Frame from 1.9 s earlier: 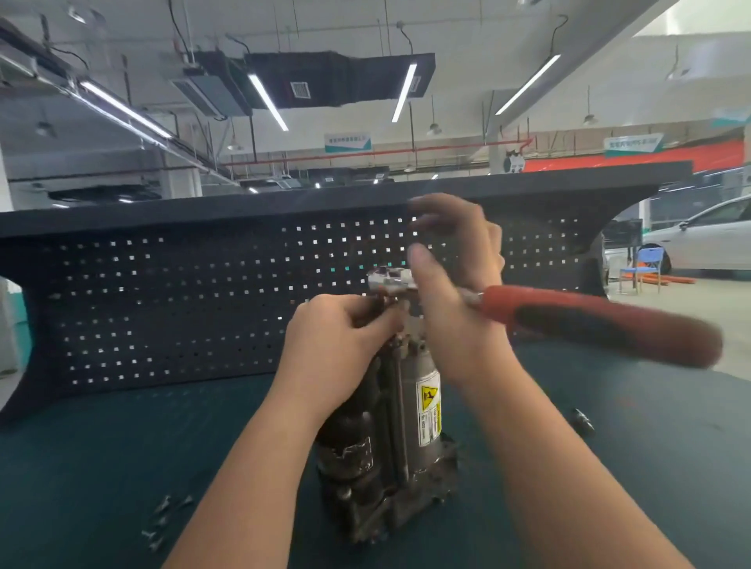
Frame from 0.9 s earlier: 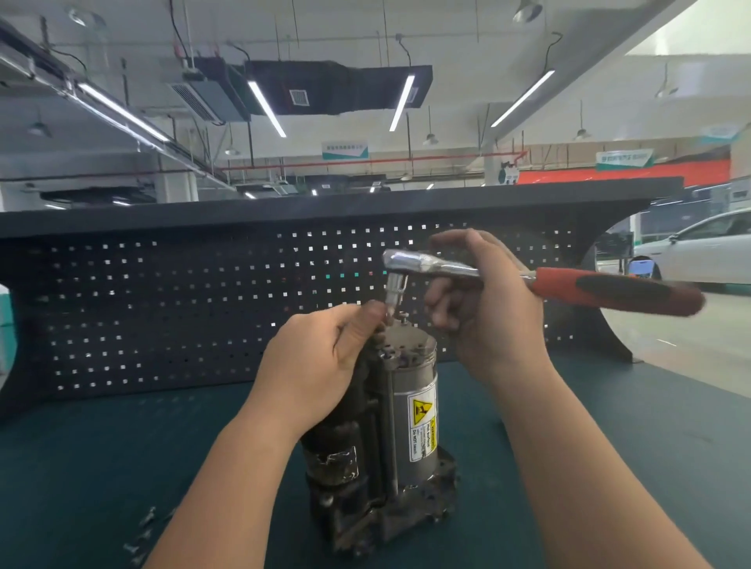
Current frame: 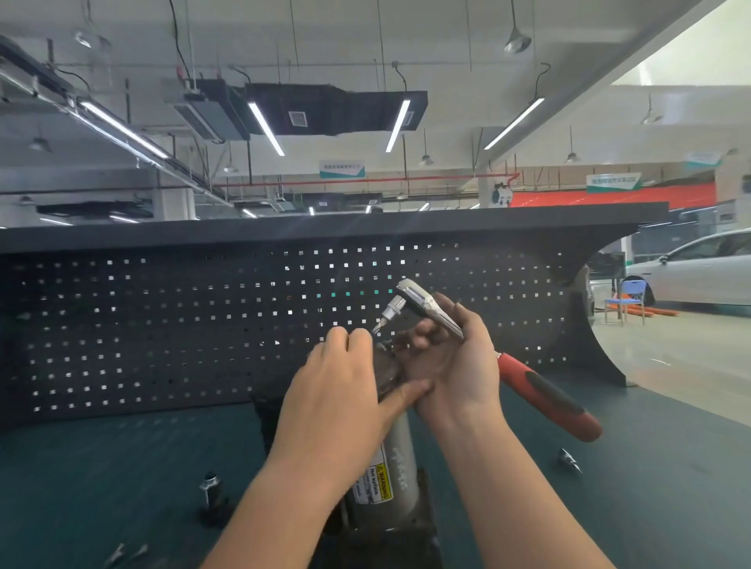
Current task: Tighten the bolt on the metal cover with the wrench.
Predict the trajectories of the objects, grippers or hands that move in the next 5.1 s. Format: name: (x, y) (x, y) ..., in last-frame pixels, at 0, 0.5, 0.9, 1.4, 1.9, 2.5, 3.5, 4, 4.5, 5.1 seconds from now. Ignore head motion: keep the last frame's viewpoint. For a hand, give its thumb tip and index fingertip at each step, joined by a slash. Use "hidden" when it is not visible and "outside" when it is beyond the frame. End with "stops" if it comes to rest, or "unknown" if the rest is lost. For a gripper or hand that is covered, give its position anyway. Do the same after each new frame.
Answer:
red-handled ratchet wrench: (502, 365) (517, 407) (546, 316) (530, 304) (520, 305) (480, 306) (522, 291) (523, 304) (524, 318) (529, 305)
metal compressor assembly with yellow warning label: (370, 463) (376, 471) (380, 469) (379, 471) (377, 470) (381, 471) (381, 458) (384, 454) (388, 450) (392, 450)
left hand: (433, 374)/(378, 369) (411, 373)/(403, 361) (424, 348)/(387, 362) (408, 351)/(402, 314) (417, 339)/(400, 304) (389, 318)/(410, 330) (424, 339)/(403, 313) unknown
right hand: (443, 303)/(433, 300) (477, 349)/(464, 338) (476, 259)/(447, 261) (452, 259)/(431, 283) (438, 261)/(417, 285) (407, 262)/(409, 303) (432, 261)/(418, 283) unknown

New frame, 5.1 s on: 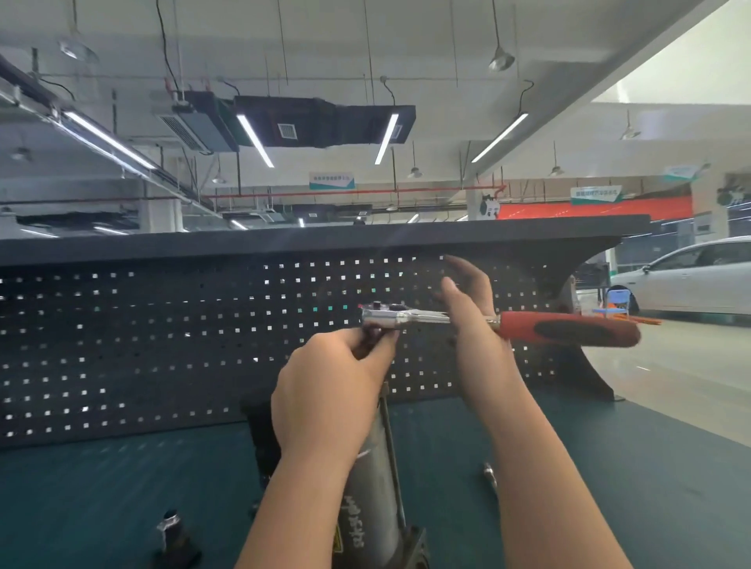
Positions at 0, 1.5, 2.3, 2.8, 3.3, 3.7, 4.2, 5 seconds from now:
red-handled ratchet wrench: (508, 326) (508, 332) (425, 373) (477, 341) (509, 331) (419, 369) (412, 362) (361, 397)
metal compressor assembly with yellow warning label: (359, 493) (353, 498) (354, 499) (353, 501) (354, 499) (358, 496) (358, 492) (387, 505)
left hand: (407, 320)/(405, 345) (399, 324)/(398, 350) (366, 343)/(368, 373) (377, 330)/(374, 361) (390, 330)/(385, 364) (367, 341)/(363, 371) (346, 367)/(354, 362) (359, 335)/(356, 347)
right hand: (435, 269)/(432, 248) (423, 280)/(433, 256) (329, 304)/(324, 280) (365, 269)/(365, 278) (430, 276)/(388, 273) (338, 298)/(346, 255) (331, 302)/(331, 264) (320, 312)/(310, 251)

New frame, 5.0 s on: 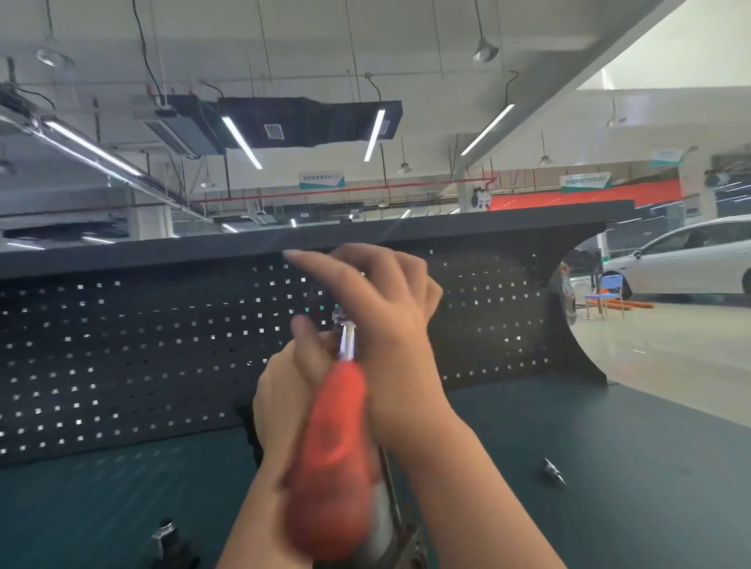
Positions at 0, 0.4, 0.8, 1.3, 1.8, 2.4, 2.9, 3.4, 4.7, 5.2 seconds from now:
red-handled ratchet wrench: (341, 397) (383, 378) (477, 331) (423, 358) (313, 386) (381, 372) (437, 331) (474, 313) (458, 312) (489, 319)
metal compressor assembly with yellow warning label: (375, 502) (349, 490) (351, 484) (352, 482) (350, 496) (348, 497) (344, 498) stops
left hand: (341, 333)/(342, 346) (369, 316)/(369, 351) (378, 319)/(381, 351) (382, 340)/(350, 313) (342, 307)/(360, 357) (359, 333)/(367, 367) (367, 334)/(368, 365) (371, 331)/(370, 369) (375, 326)/(371, 369) (385, 333)/(381, 379)
right hand: (297, 313)/(283, 252) (336, 302)/(321, 250) (415, 276)/(402, 244) (349, 307)/(329, 265) (301, 326)/(273, 267) (302, 325)/(305, 272) (342, 299)/(348, 257) (382, 285)/(391, 250) (364, 285)/(365, 252) (425, 279)/(423, 245)

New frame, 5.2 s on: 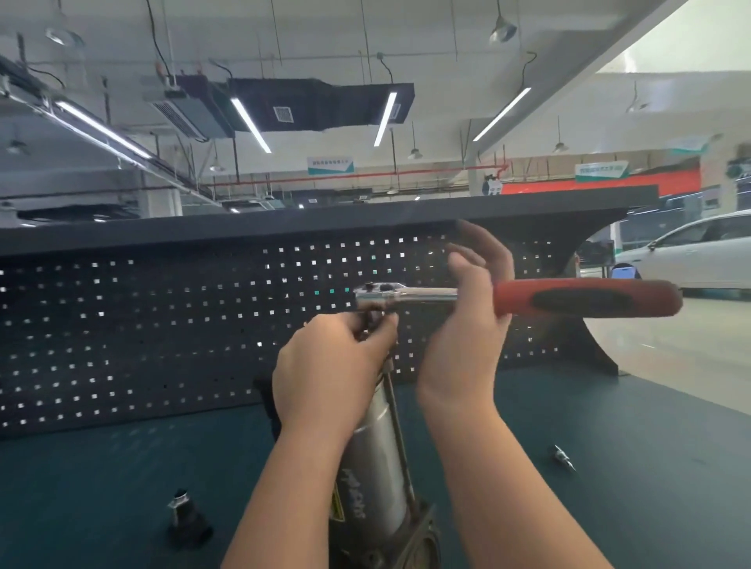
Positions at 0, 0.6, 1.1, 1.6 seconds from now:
red-handled ratchet wrench: (514, 297) (289, 381) (328, 376) (480, 296)
right hand: (448, 254)/(446, 220) (263, 332)/(230, 279) (302, 313)/(278, 256) (400, 254)/(398, 217)

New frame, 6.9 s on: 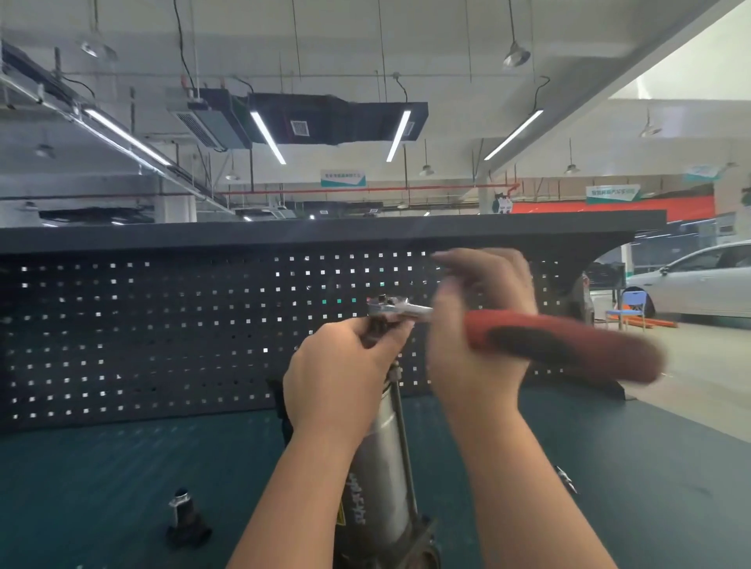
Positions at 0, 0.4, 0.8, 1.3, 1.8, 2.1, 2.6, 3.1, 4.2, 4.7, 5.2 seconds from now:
red-handled ratchet wrench: (493, 330) (505, 339) (269, 383) (453, 335) (517, 325) (347, 381) (324, 386) (290, 404) (379, 391) (425, 373) (424, 415)
right hand: (446, 274)/(425, 258) (427, 277)/(413, 270) (274, 356)/(246, 310) (400, 283)/(374, 246) (454, 272)/(448, 237) (329, 322)/(321, 285) (286, 337)/(282, 309) (290, 354)/(268, 305) (344, 319)/(327, 284) (374, 306)/(366, 278) (377, 314)/(366, 294)

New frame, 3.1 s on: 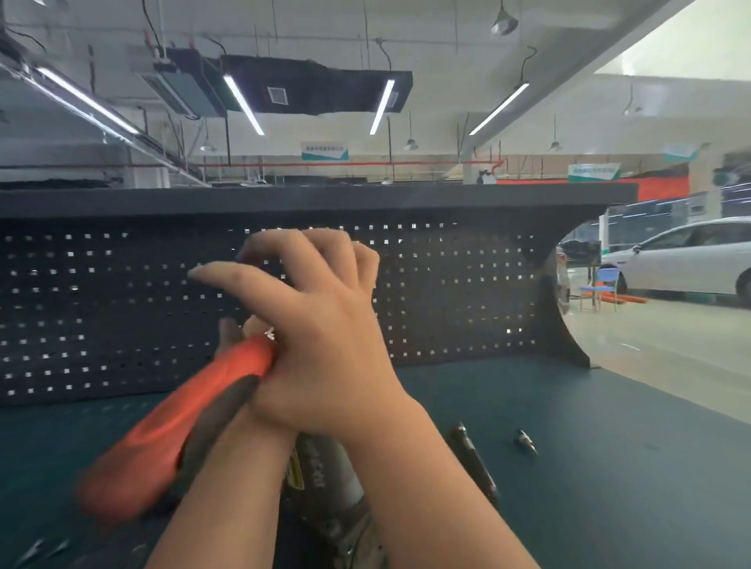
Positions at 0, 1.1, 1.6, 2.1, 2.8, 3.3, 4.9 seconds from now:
red-handled ratchet wrench: (235, 370) (329, 355) (378, 337) (376, 378) (522, 262) (489, 270) (292, 372)
right hand: (235, 318)/(208, 266) (292, 281)/(274, 244) (324, 268)/(319, 239) (328, 277)/(319, 257) (413, 232)/(439, 249) (388, 257)/(421, 273) (285, 279)/(283, 279)

